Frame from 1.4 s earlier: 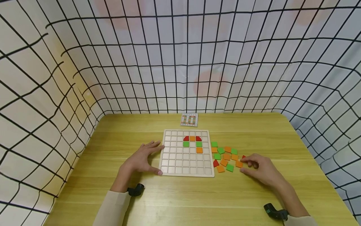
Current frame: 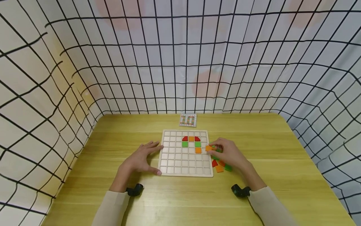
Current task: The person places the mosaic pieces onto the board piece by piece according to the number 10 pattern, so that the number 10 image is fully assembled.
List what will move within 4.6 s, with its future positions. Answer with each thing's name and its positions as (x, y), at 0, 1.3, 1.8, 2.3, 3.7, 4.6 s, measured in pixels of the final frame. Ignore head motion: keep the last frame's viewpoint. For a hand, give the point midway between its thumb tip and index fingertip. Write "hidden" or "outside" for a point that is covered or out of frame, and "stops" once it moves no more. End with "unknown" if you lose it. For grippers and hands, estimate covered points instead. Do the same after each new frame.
orange square tile: (209, 148) (185, 150) stops
right hand: (210, 150) (187, 150) (190, 149) (200, 148) (239, 149) (239, 150)

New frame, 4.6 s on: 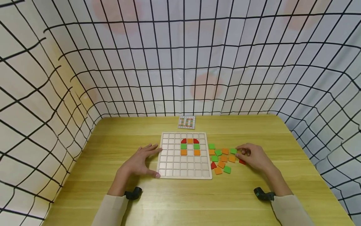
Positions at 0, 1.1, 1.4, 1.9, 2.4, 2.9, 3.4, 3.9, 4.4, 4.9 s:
green square tile: (233, 151) (212, 153) (207, 154) (198, 158) stops
right hand: (238, 152) (216, 154) (211, 156) (202, 160) (201, 160) (210, 156) (225, 157) (229, 166) (230, 171) (228, 167)

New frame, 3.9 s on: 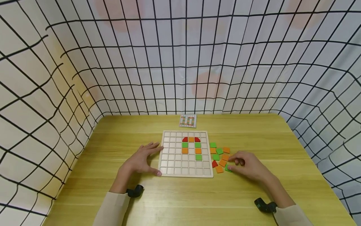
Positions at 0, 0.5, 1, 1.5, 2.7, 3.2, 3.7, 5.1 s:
green square tile: (227, 168) (228, 168) (227, 165) (219, 159) (187, 156) stops
right hand: (230, 165) (231, 169) (229, 165) (221, 160) (190, 157) (188, 158) (190, 157) (239, 154)

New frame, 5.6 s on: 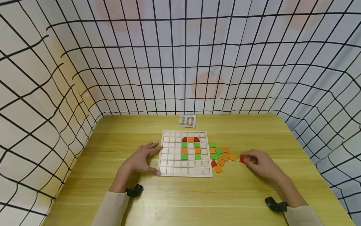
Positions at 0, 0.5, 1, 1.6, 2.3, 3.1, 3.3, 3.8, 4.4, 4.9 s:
red quarter-circle tile: (242, 160) (240, 161) (239, 162) (236, 162) (218, 157) (200, 163) stops
right hand: (243, 157) (242, 160) (241, 162) (239, 162) (220, 159) (203, 164) (202, 164) (201, 163) (204, 159) (216, 152)

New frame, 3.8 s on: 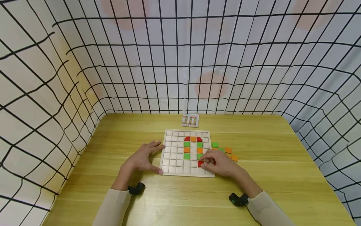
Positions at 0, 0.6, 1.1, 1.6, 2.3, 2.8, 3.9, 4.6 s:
green square tile: (221, 151) (221, 151) (221, 151) (221, 151) (222, 150) (222, 149) (211, 154) (198, 161)
right hand: (203, 163) (207, 159) (218, 152) (225, 150) (224, 150) (224, 149) (213, 155) (200, 163)

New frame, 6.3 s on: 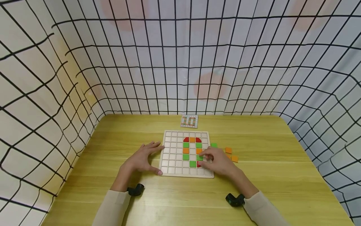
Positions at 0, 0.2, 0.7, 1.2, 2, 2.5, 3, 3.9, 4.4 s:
red quarter-circle tile: hidden hidden (215, 165) (218, 164) (217, 163) (217, 162) (218, 163) (208, 159) (192, 159)
right hand: (201, 160) (206, 159) (216, 162) (221, 164) (219, 165) (220, 165) (220, 164) (210, 162) (194, 162)

